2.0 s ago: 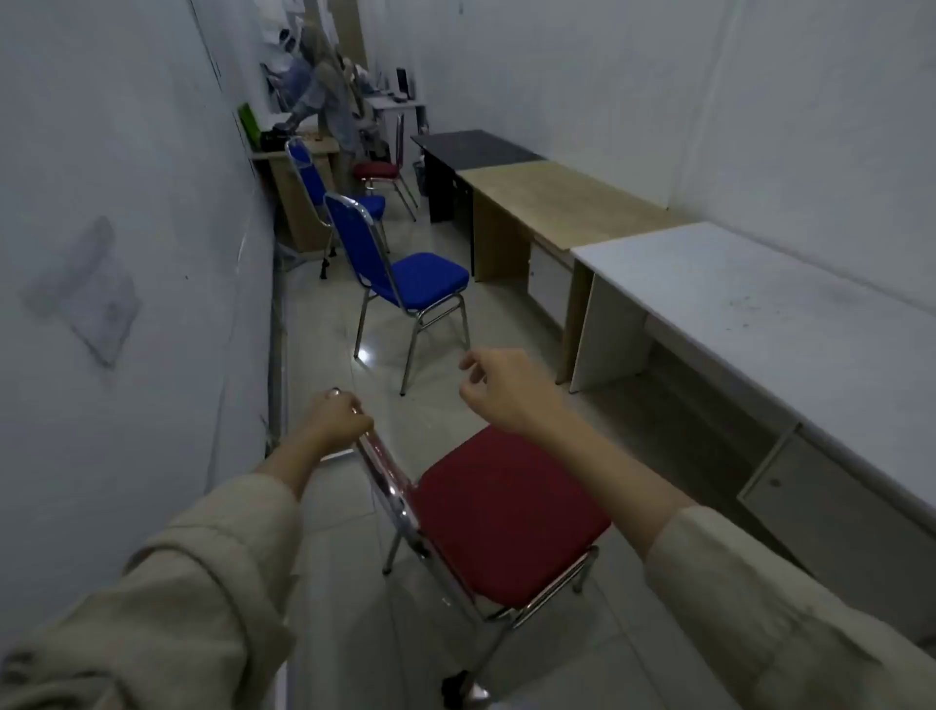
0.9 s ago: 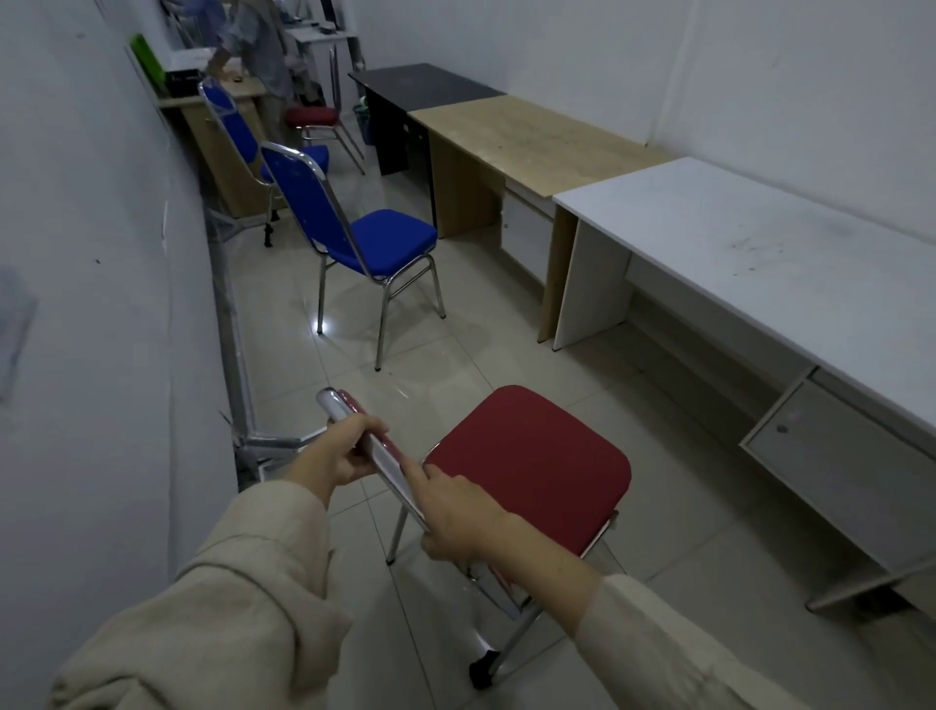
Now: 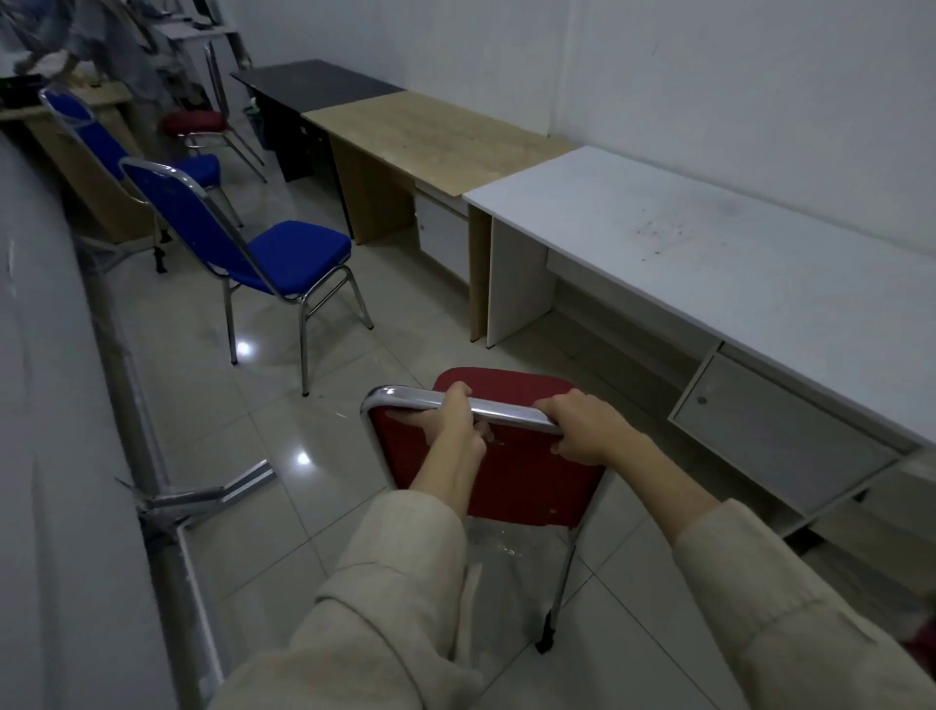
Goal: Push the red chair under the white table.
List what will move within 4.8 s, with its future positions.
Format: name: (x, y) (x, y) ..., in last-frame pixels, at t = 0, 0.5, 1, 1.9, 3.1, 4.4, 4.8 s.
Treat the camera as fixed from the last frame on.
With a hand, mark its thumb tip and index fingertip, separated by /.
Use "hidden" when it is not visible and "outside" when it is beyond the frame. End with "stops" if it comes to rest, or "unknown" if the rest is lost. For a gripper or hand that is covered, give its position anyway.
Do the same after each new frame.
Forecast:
red padded chair with chrome frame: (500, 471) (531, 402) (560, 338) (525, 282) (533, 257) (552, 231) (565, 223)
left hand: (476, 393)/(445, 398) (490, 339)/(485, 348) (536, 289)/(522, 307) (524, 229)/(515, 233) (539, 238)/(525, 250) (564, 205)/(535, 230) (572, 211)/(567, 211)
right hand: (556, 439)/(538, 423) (571, 373)/(559, 364) (596, 318)/(582, 304) (580, 307)/(585, 289) (584, 273)/(579, 258) (599, 254)/(595, 243) (617, 247)/(613, 237)

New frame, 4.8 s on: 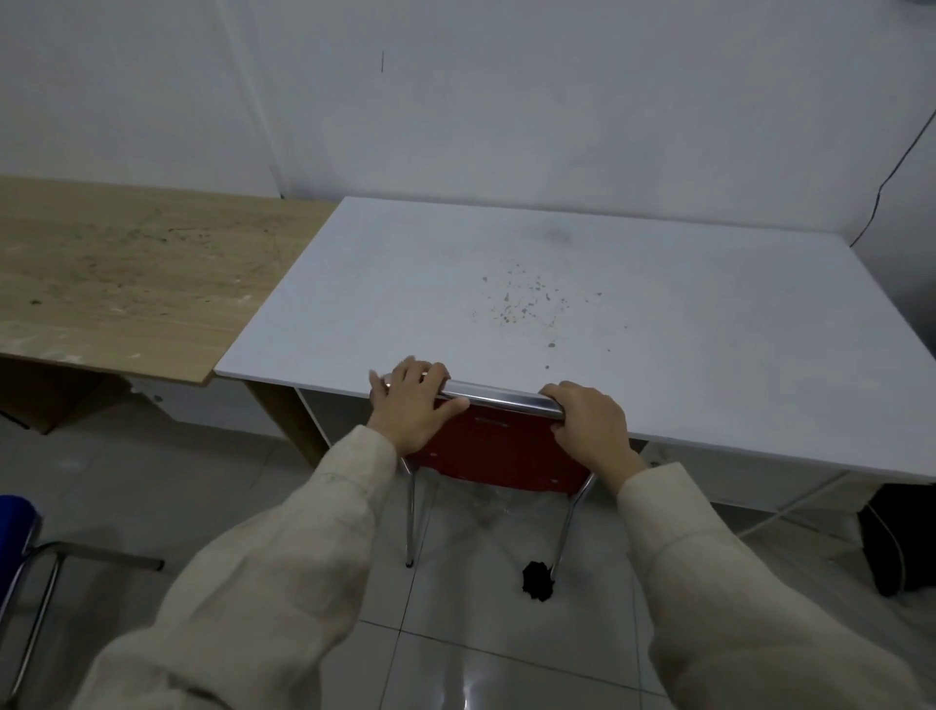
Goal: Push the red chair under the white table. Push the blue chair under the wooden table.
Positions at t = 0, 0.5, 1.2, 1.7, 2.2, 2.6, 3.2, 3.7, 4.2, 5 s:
red padded chair with chrome frame: (494, 452) (501, 457) (497, 460) (446, 420) stops
blue padded chair with chrome frame: (15, 545) (15, 545) (15, 545) (15, 545) (15, 545) (15, 545) (15, 545) outside outside outside
left hand: (466, 394)/(446, 383) (414, 422)/(440, 394) (391, 421)/(430, 393) (368, 399)/(379, 368) outside outside outside outside outside outside
right hand: (562, 417)/(541, 399) (568, 430)/(547, 412) (551, 433)/(536, 412) (447, 407)/(437, 376) outside outside outside outside outside outside

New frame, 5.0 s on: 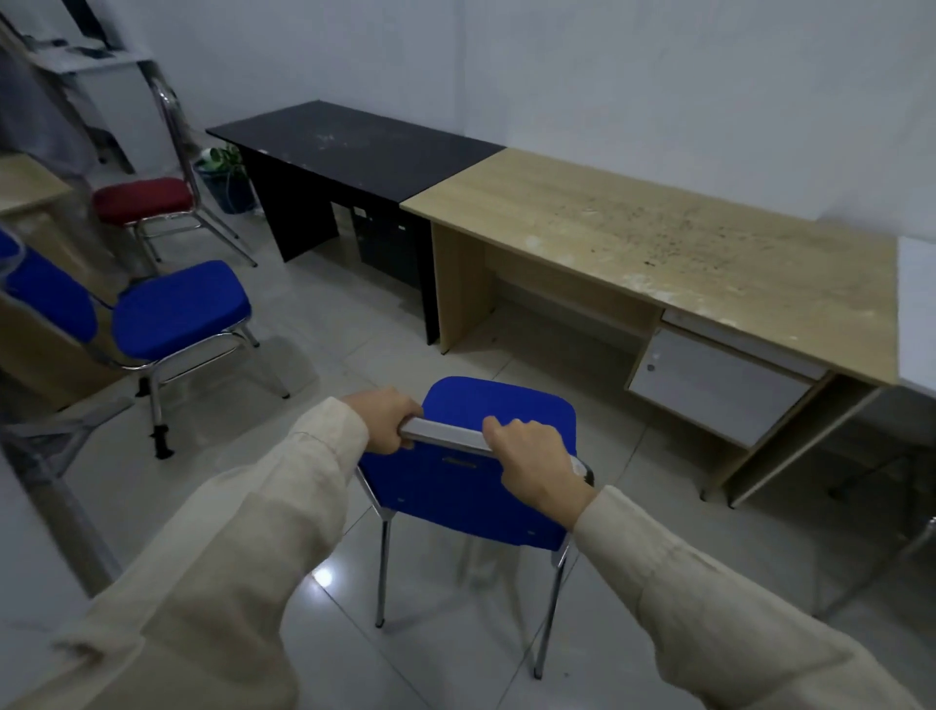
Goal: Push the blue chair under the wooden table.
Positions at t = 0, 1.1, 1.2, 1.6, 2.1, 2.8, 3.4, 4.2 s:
blue padded chair with chrome frame: (471, 483) (483, 437) (486, 430) (494, 401) (496, 371) (490, 349) (486, 338) (490, 324)
left hand: (410, 440)/(418, 426) (428, 370)/(436, 373) (428, 353)/(435, 358) (433, 296)/(445, 297) (434, 251)/(447, 255) (420, 225)/(435, 231) (419, 219)/(432, 223) (434, 218)/(446, 228)
right hand: (509, 448)/(493, 428) (518, 390)/(522, 373) (513, 372)/(518, 355) (515, 316)/(524, 303) (510, 279)/(520, 264) (473, 252)/(486, 238) (482, 249)/(481, 231) (498, 268)/(494, 245)

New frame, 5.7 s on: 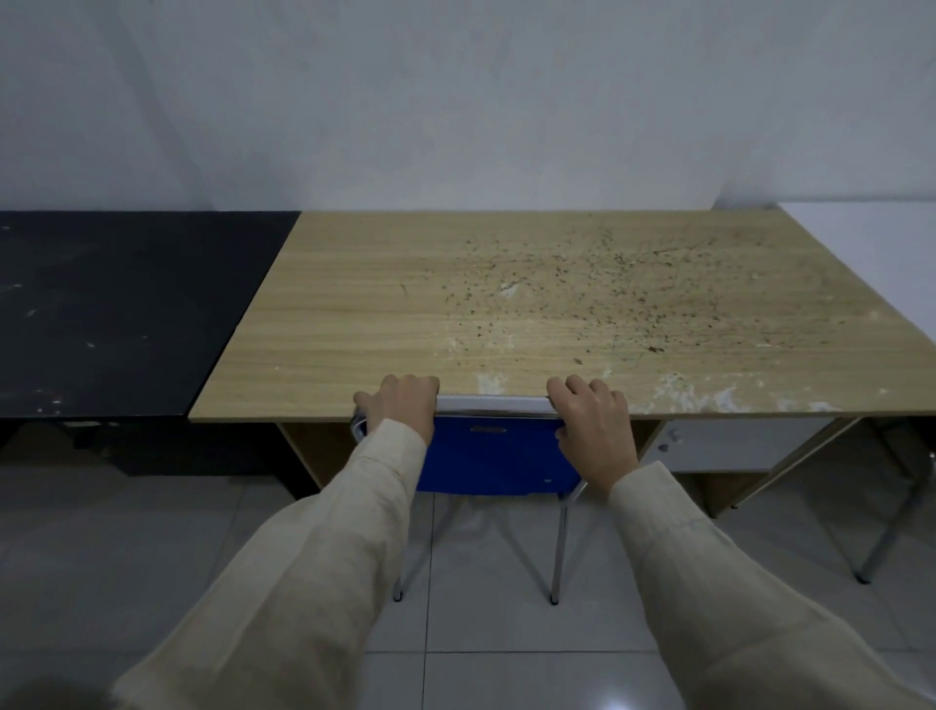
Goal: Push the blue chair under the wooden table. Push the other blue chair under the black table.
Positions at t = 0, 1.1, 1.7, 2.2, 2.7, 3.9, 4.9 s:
blue padded chair with chrome frame: (491, 457) (416, 481) stops
left hand: (406, 411)/(423, 397) (190, 504)/(217, 479) outside unknown
right hand: (581, 435)/(564, 411) (350, 414)/(350, 392) outside unknown

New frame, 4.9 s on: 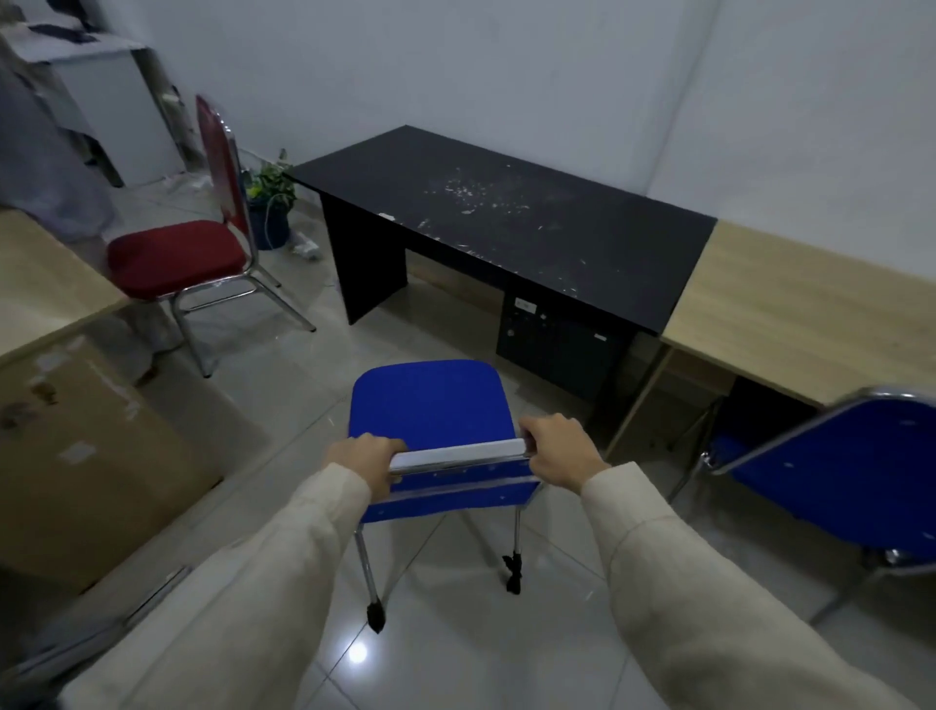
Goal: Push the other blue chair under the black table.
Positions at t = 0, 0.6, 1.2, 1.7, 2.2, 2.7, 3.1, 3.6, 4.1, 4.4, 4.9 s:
blue padded chair with plastic-wrapped back: (442, 468) (441, 446) (421, 396) (406, 382) (423, 387) (408, 386) (386, 373) (383, 348) (413, 335) (410, 323) (419, 306)
left hand: (394, 470)/(404, 457) (366, 418)/(384, 405) (349, 329)/(357, 327) (313, 308)/(326, 306) (306, 301)/(318, 301) (281, 296)/(296, 299) (262, 284)/(278, 284) (274, 244)/(283, 246) (320, 229)/(331, 236) (328, 216)/(342, 224) (363, 197)/(374, 203)
right hand: (522, 454)/(520, 446) (502, 414)/(492, 410) (461, 339)/(452, 340) (407, 327)/(406, 324) (391, 328)/(397, 323) (364, 330)/(367, 330) (347, 304)/(349, 306) (345, 280)/(346, 274) (388, 253)/(389, 250) (399, 241)/(398, 235) (428, 221)/(425, 215)

